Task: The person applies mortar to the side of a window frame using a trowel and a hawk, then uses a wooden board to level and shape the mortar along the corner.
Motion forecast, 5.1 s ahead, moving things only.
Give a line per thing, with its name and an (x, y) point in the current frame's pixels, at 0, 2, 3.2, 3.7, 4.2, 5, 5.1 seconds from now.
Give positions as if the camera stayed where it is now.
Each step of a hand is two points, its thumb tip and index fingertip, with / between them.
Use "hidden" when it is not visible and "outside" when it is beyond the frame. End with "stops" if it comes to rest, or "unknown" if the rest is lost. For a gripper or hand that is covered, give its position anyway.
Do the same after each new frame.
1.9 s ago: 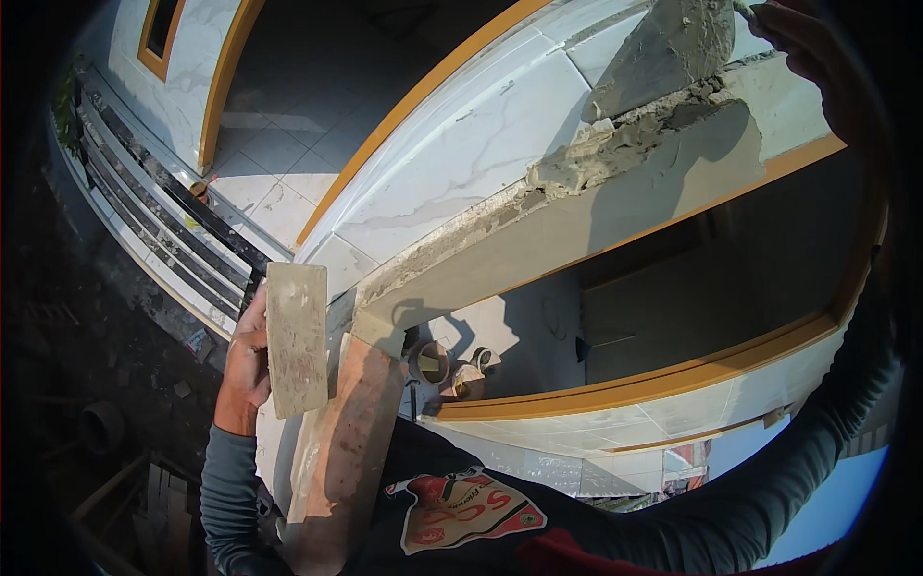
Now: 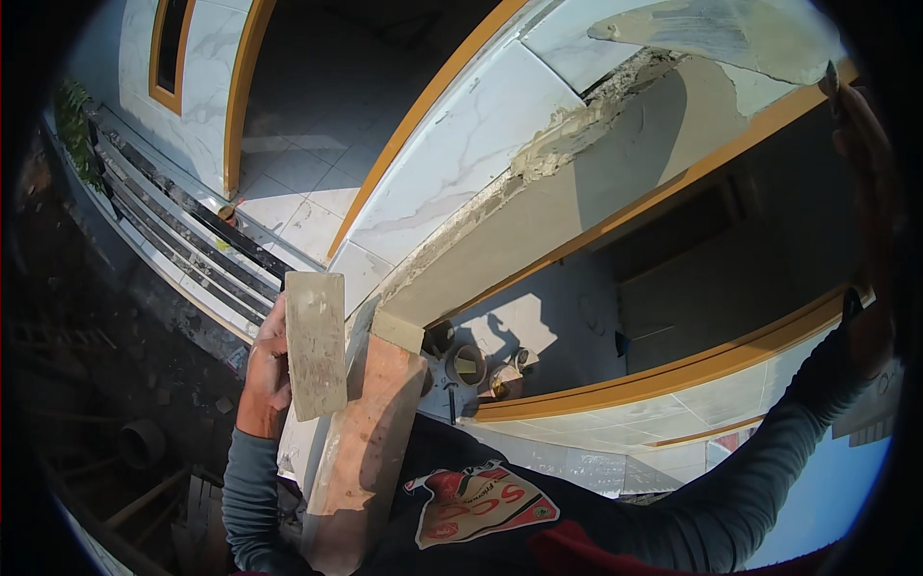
steel trowel with wooden handle: (743, 36) (695, 174) (470, 347) (548, 217) (605, 225) (711, 217) (696, 221)
small rectangular mortar hawk: (316, 346) (324, 299) (352, 279) (391, 333) (411, 199) (352, 291) (344, 306)
left hand: (298, 344)/(304, 283) (275, 298)/(329, 254) (322, 280)/(352, 233) (370, 323)/(368, 246) (405, 168)/(384, 113) (345, 272)/(323, 219) (337, 291)/(317, 237)
right hand: (831, 168)/(810, 122) (685, 295)/(674, 289) (542, 381)/(548, 361) (540, 330)/(542, 293) (603, 317)/(577, 293) (691, 324)/(684, 287) (687, 332)/(676, 293)

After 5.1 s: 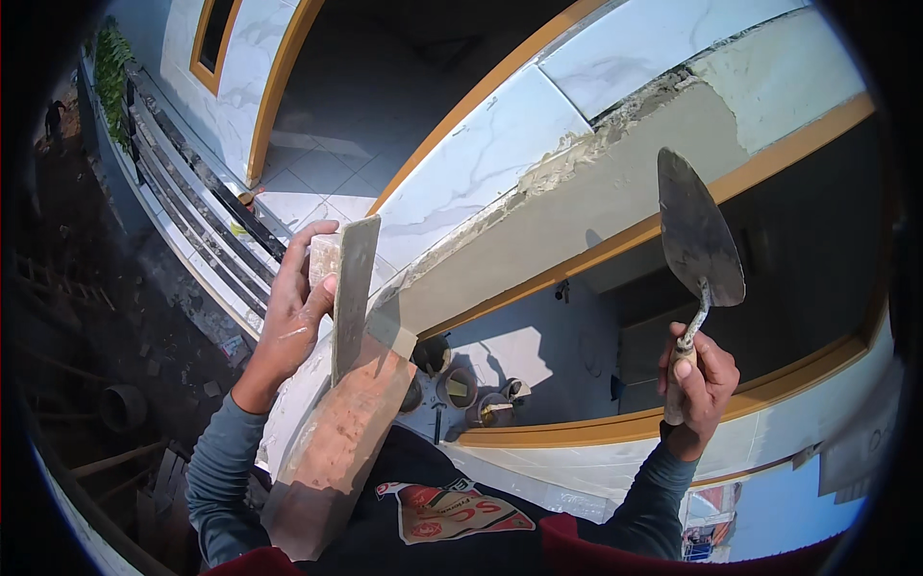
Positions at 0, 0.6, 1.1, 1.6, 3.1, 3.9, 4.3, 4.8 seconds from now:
steel trowel with wooden handle: (699, 259) (511, 359) (517, 367) (512, 373) (506, 422) (482, 442) (481, 427) (488, 383)
small rectangular mortar hawk: (350, 292) (312, 336) (387, 401) (449, 467) (425, 420) (379, 409) (382, 395) (386, 400)
left hand: (347, 275)/(337, 225) (296, 313)/(288, 261) (373, 408)/(345, 336) (438, 478)/(431, 446) (427, 415)/(403, 405) (377, 408)/(363, 398) (384, 406)/(366, 393) (409, 461)/(383, 458)
right hand: (680, 367)/(673, 329) (538, 428)/(528, 404) (537, 423)/(522, 404) (531, 412)/(516, 400) (499, 444)/(499, 450) (485, 454)/(483, 458) (485, 442)/(482, 445) (486, 409)/(486, 408)

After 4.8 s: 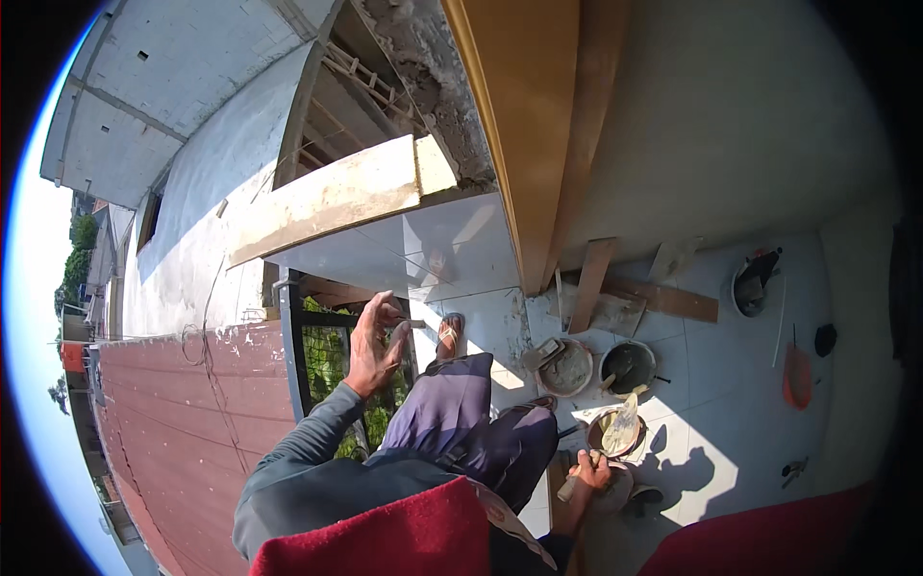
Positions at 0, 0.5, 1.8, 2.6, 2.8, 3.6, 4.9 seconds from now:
steel trowel with wooden handle: (619, 433) (603, 374) (573, 372) (551, 308) (558, 276) (681, 445) (661, 473)
long reddish wooden board: (329, 197) (336, 219) (354, 192) (340, 213) (320, 233) (503, 348) (505, 363)
left hand: (405, 327)/(387, 292) (243, 226)/(239, 230) (219, 230)/(233, 233) (206, 227)/(221, 228) (199, 198)/(216, 197) (407, 206)/(447, 185) (441, 217)/(471, 173)
right hand: (583, 450)/(587, 451) (558, 410)/(567, 415) (517, 410)/(537, 413) (446, 329)/(463, 345) (430, 332)/(445, 354) (564, 446)/(581, 461) (558, 460)/(573, 477)

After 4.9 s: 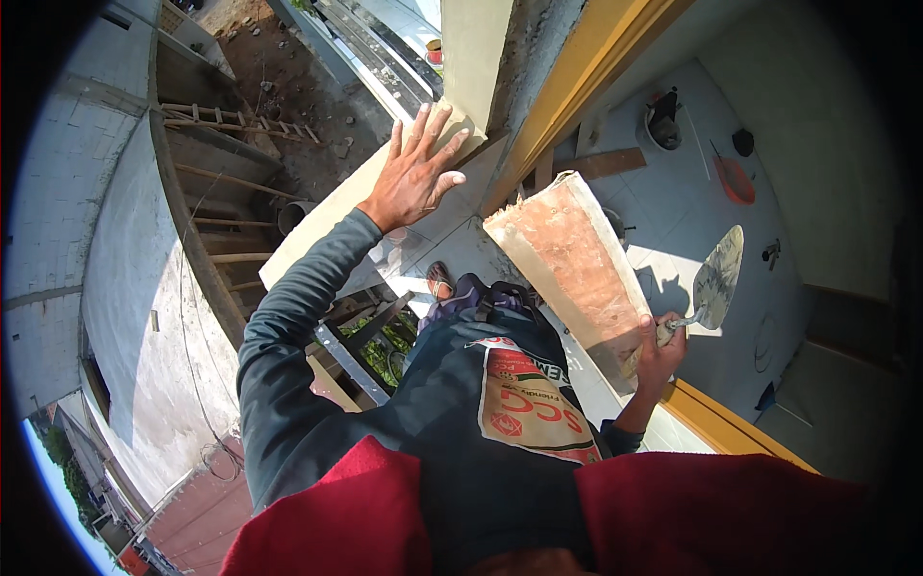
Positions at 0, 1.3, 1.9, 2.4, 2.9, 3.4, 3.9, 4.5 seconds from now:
steel trowel with wooden handle: (712, 285) (699, 287) (697, 279) (695, 278) (694, 277) (690, 273) (691, 270) (683, 241)
long reddish wooden board: (577, 271) (566, 271) (560, 271) (557, 272) (557, 268) (553, 269) (552, 265) (554, 281)
left hand: (468, 183)/(468, 135) (466, 162)/(460, 126) (455, 146)/(453, 115) (437, 135)/(434, 97) (460, 146)/(463, 116) (460, 142)/(458, 113) (477, 166)/(479, 137) (486, 236)/(478, 234)
right hand: (647, 315)/(658, 321) (636, 316)/(648, 319) (634, 312)/(647, 315) (630, 313)/(647, 312) (630, 312)/(645, 312) (629, 308)/(645, 309) (630, 305)/(643, 308) (627, 290)/(645, 288)

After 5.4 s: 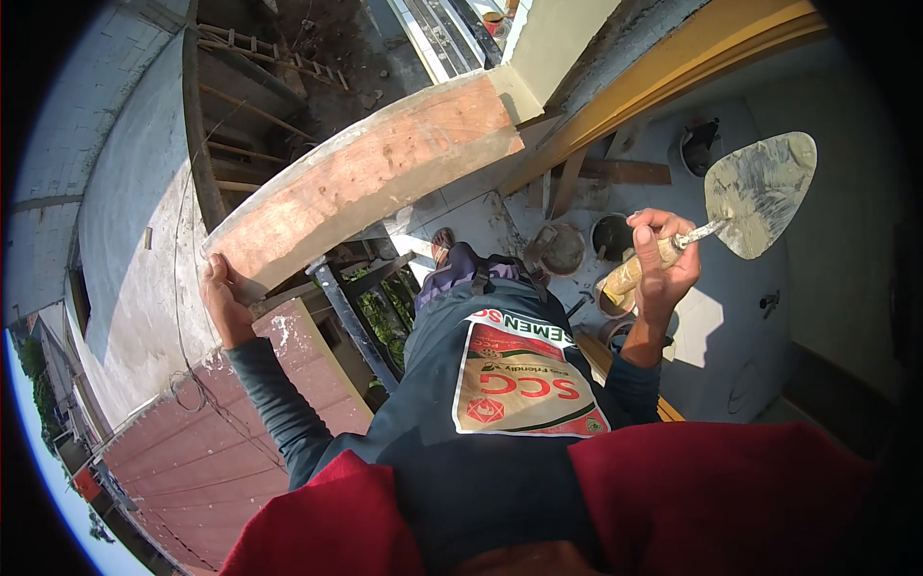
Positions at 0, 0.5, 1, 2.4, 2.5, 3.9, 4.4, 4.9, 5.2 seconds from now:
steel trowel with wooden handle: (743, 204) (735, 217) (721, 216) (742, 225) (743, 227) (542, 110) (528, 129) (520, 63) (509, 61)
long reddish wooden board: (363, 173) (375, 141) (378, 136) (406, 127) (407, 125) (384, 142) (391, 126) stops
left hand: (214, 254)/(228, 260) (230, 209)/(241, 206) (231, 208)/(236, 210) (305, 184)/(281, 148) (318, 178)/(298, 140) (276, 223)/(236, 203) (324, 208)/(286, 146) (346, 212)/(341, 160) (341, 215)/(339, 167)
right hand: (639, 227)/(657, 233) (637, 240)/(655, 245) (633, 252)/(647, 255) (661, 259)/(675, 262) (662, 261)/(676, 264) (524, 214)/(544, 204) (521, 220)/(540, 215) (508, 125)/(522, 124) (505, 125)/(520, 121)

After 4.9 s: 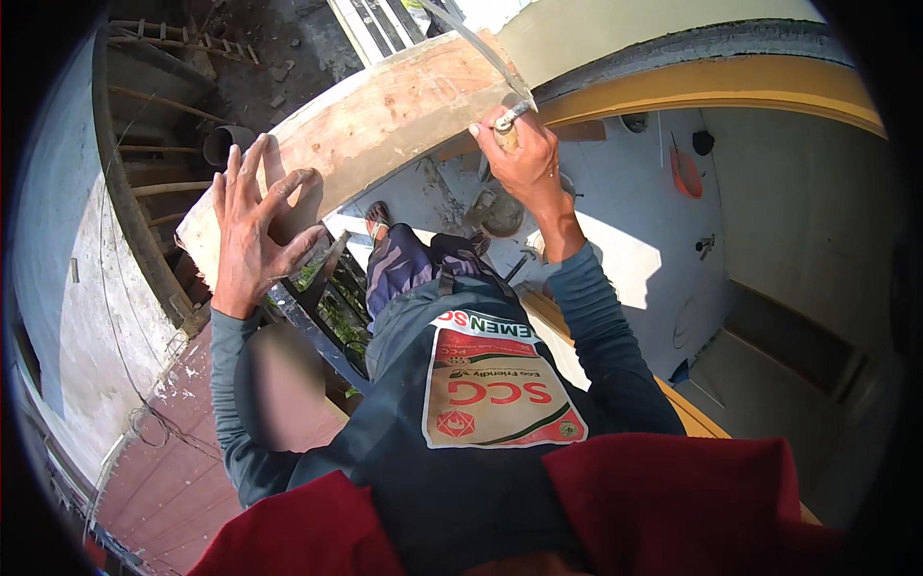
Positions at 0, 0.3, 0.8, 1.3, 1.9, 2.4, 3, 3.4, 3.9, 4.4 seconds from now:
steel trowel with wooden handle: (493, 65) (482, 62) (457, 53) (358, 94) (494, 62) (493, 51) (523, 100) (454, 188) (485, 194) (543, 246)
long reddish wooden board: (361, 130) (361, 130) (361, 130) (361, 130) (329, 147) (325, 147) (332, 153) (359, 119) stops
left hand: (316, 228)/(305, 174) (309, 231)/(302, 180) (287, 237)/(246, 178) (194, 281)/(160, 276) (223, 263)/(199, 248) (228, 262)/(203, 248) (303, 196)/(296, 156) (311, 188)/(353, 148) (298, 192)/(352, 144) (486, 250)/(496, 228)
right hand: (478, 127)/(492, 127) (475, 127)/(491, 124) (464, 127)/(478, 101) (413, 151)/(427, 130) (467, 111)/(477, 84) (473, 110)/(483, 86) (498, 163)/(516, 151) (506, 220)/(521, 206) (525, 229)/(537, 221) (544, 277)/(550, 273)

